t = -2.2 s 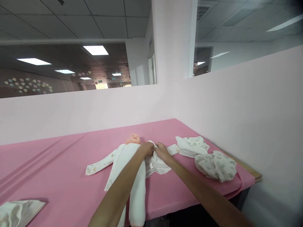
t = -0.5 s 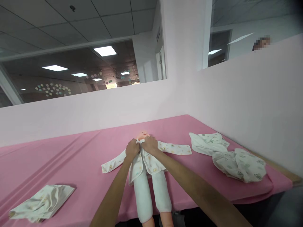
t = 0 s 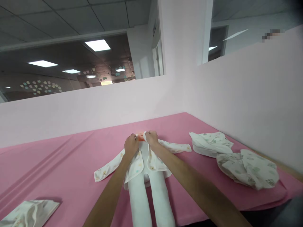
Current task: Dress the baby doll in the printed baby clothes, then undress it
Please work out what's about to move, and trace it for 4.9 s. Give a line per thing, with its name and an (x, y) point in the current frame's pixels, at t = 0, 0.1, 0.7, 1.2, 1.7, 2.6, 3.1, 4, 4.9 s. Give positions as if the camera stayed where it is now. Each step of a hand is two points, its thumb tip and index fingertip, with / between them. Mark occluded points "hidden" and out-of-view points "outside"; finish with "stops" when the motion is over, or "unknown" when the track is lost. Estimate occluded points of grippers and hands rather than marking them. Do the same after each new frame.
left hand: (136, 137)/(137, 141) (137, 136)/(138, 139) (140, 137)/(142, 138) (140, 138)/(142, 139) (140, 140)/(141, 140) (139, 138)/(138, 136) (140, 146)/(139, 146) (139, 143)/(139, 148) (142, 144)/(143, 148)
right hand: (143, 131)/(144, 137) (143, 132)/(143, 136) (144, 135)/(141, 137) (144, 136)/(142, 137) (143, 139)/(140, 140) (145, 143)/(140, 141) (148, 146)/(146, 148) unknown

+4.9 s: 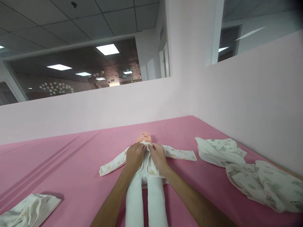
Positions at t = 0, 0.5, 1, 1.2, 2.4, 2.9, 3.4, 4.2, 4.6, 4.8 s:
left hand: (144, 147)/(144, 151) (143, 147)/(144, 151) (142, 149)/(143, 154) (143, 151)/(145, 153) (141, 160)/(144, 158) (144, 157)/(144, 160) (142, 155)/(143, 155) (138, 155)/(139, 156) (138, 159)/(140, 160) (139, 159)/(140, 161)
right hand: (150, 145)/(148, 151) (149, 144)/(148, 153) (147, 147)/(145, 147) (147, 148)/(145, 148) (145, 157)/(147, 156) (146, 153)/(146, 154) unknown

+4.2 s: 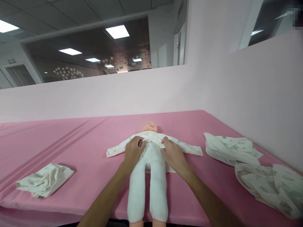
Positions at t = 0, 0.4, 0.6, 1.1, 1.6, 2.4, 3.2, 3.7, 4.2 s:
left hand: (142, 143)/(143, 143) (143, 146)/(144, 147) (143, 146)/(144, 148) (143, 146)/(144, 149) (143, 147)/(143, 149) (144, 147)/(145, 148) (146, 146)/(147, 150) (148, 147)/(147, 151) (148, 150)/(146, 153)
right hand: (167, 150)/(163, 146) (155, 145)/(153, 147) (150, 150)/(151, 150) (160, 155)/(157, 159) (161, 159)/(159, 161) (154, 145)/(157, 152) (149, 145)/(148, 147) (151, 147)/(149, 147) (150, 146)/(150, 145)

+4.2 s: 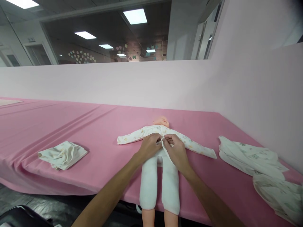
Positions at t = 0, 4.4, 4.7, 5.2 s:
white printed baby jacket: (162, 134) (168, 146) stops
white printed baby pants: (63, 155) (91, 152) (154, 186) (161, 175)
left hand: (162, 142)/(160, 145) (85, 147)/(93, 146) (142, 177)/(151, 171) (116, 156)/(111, 145)
right hand: (164, 139)/(164, 138) (165, 151)/(167, 141) (146, 191)/(145, 177) (191, 145)/(186, 135)

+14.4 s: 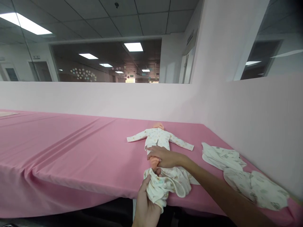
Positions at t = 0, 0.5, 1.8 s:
white printed baby pants: (167, 183) (164, 182) (172, 172)
left hand: (152, 176)/(154, 169) (151, 172)/(153, 166) (152, 167)/(157, 165)
right hand: (159, 166)/(148, 162) (159, 168)/(150, 166) (158, 179)/(150, 171)

